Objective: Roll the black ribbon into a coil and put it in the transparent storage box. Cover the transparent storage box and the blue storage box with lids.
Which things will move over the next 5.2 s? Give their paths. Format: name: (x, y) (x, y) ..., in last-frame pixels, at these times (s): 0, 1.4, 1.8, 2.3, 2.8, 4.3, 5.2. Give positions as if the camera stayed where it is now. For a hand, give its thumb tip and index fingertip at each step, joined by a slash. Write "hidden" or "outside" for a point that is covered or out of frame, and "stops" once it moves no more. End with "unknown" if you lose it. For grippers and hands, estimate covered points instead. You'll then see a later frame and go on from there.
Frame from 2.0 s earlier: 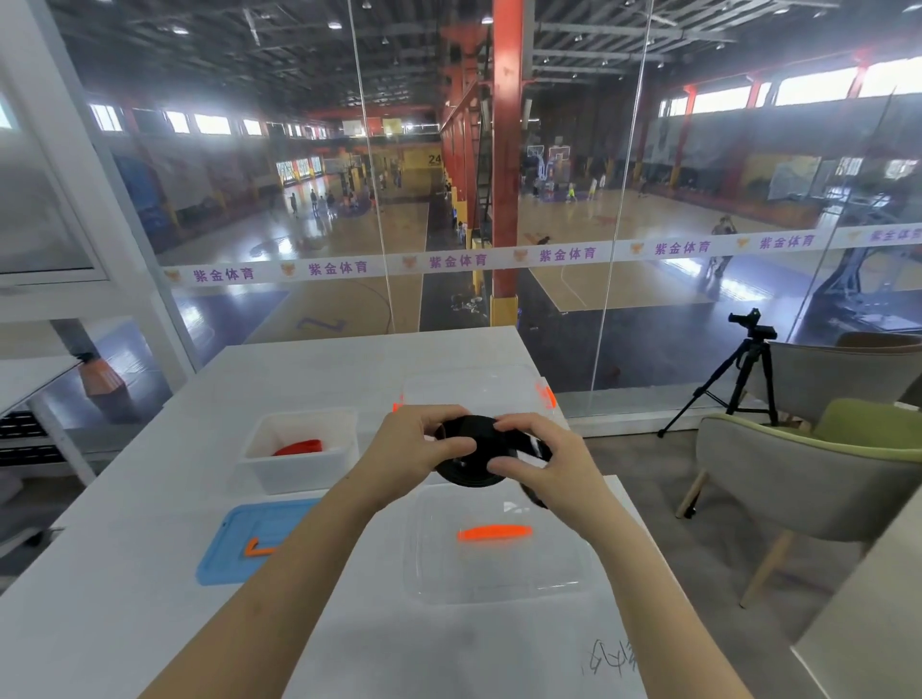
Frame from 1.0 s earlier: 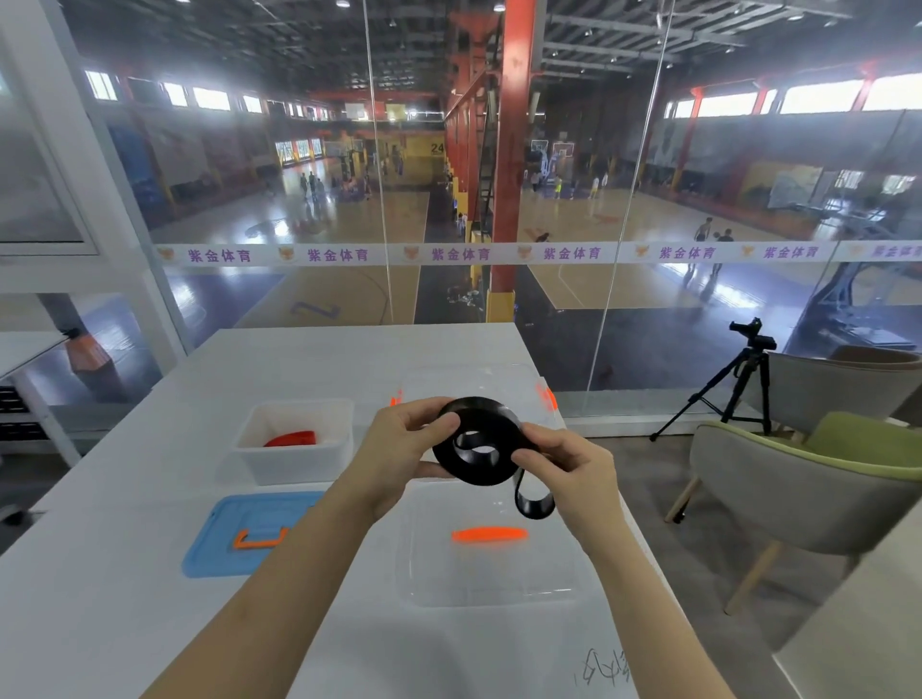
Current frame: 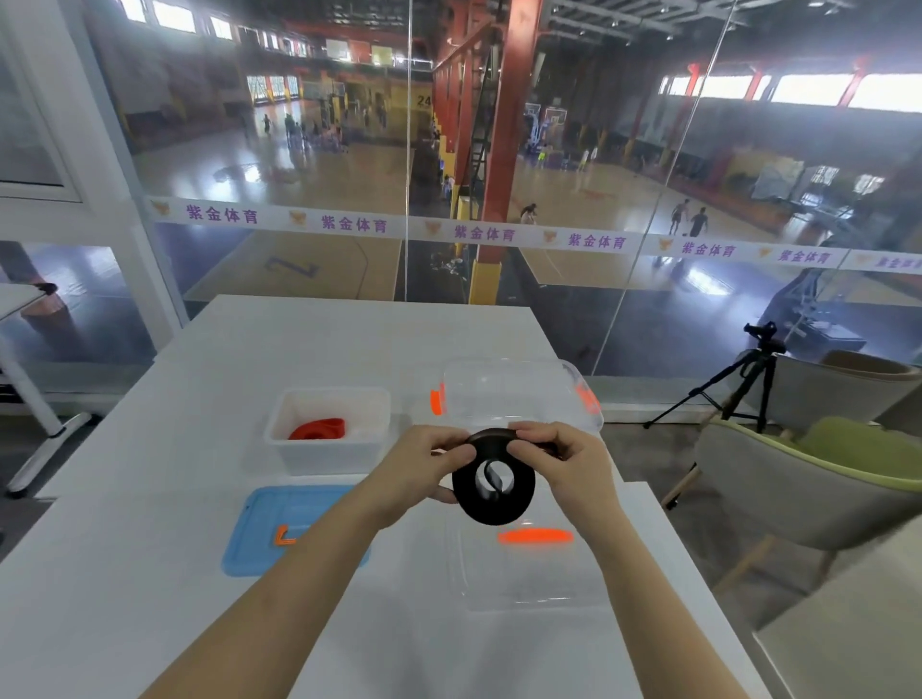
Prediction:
black ribbon coil: (494, 477) (482, 381) (478, 387) (464, 418) (463, 424) stops
left hand: (470, 450)/(488, 447) (462, 374)/(469, 378) (454, 375)/(445, 373) (462, 390)/(439, 373) (462, 396)/(440, 374) (492, 545)/(470, 511) (507, 552)/(469, 505)
right hand: (515, 449)/(518, 439) (494, 378)/(497, 363) (486, 383)/(488, 384) (473, 418)/(479, 415) (470, 424)/(477, 422) (574, 545)/(576, 527) (583, 550)/(613, 511)

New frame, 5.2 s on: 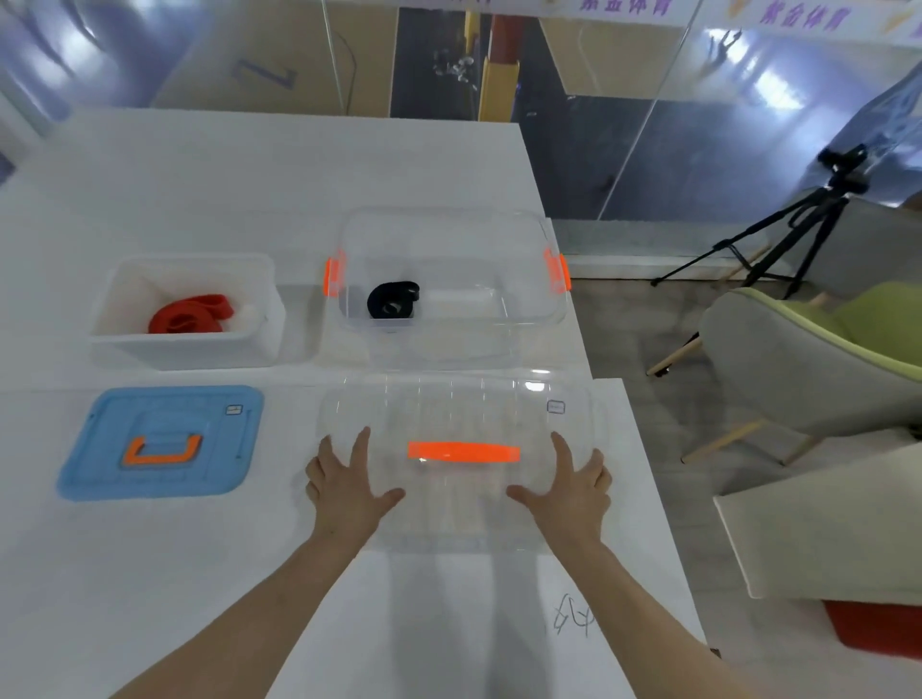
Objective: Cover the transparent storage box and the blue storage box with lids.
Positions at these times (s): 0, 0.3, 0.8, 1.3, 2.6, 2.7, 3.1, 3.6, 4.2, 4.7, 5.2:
transparent lid with orange handle: (462, 455) (458, 378) (454, 263) stops
blue lid with orange handle: (164, 441) (164, 441) (164, 441) (164, 441) (164, 441) (164, 441) (164, 441) (152, 441) (116, 389) (142, 298) (168, 294)
left hand: (403, 488)/(358, 427) (391, 409)/(341, 351) (392, 276)/(346, 237) (389, 274)/(350, 243) (277, 339)/(260, 305) (224, 356)/(210, 320) (78, 424)/(73, 386) (102, 454)/(94, 428) (9, 404)/(31, 375) (81, 304)/(70, 279) (131, 320)/(108, 287)
right hand: (505, 487)/(557, 435) (507, 408)/(563, 353) (499, 265)/(540, 230) (492, 259)/(527, 237) (336, 329)/(347, 302) (288, 346)/(302, 319) (162, 425)/(184, 393) (196, 458)/(224, 430) (169, 430)/(199, 400) (184, 326)/(218, 298) (196, 321)/(227, 294)

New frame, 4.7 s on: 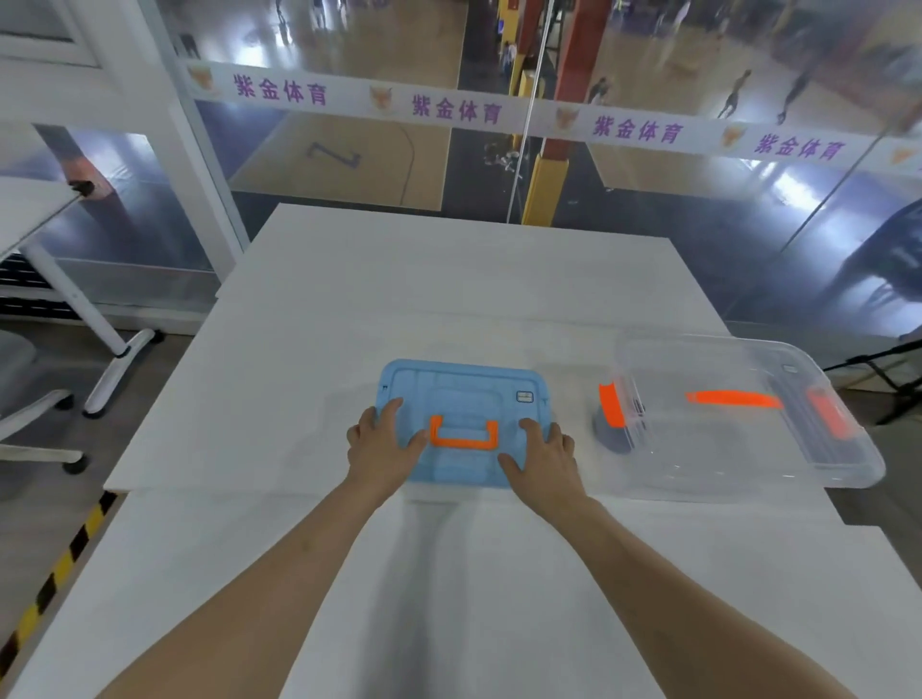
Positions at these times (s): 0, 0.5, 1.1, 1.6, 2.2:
left hand: (424, 429)/(397, 399) (440, 441)/(405, 402) (443, 464)/(417, 413) (429, 466)/(421, 416) (429, 459)/(425, 426)

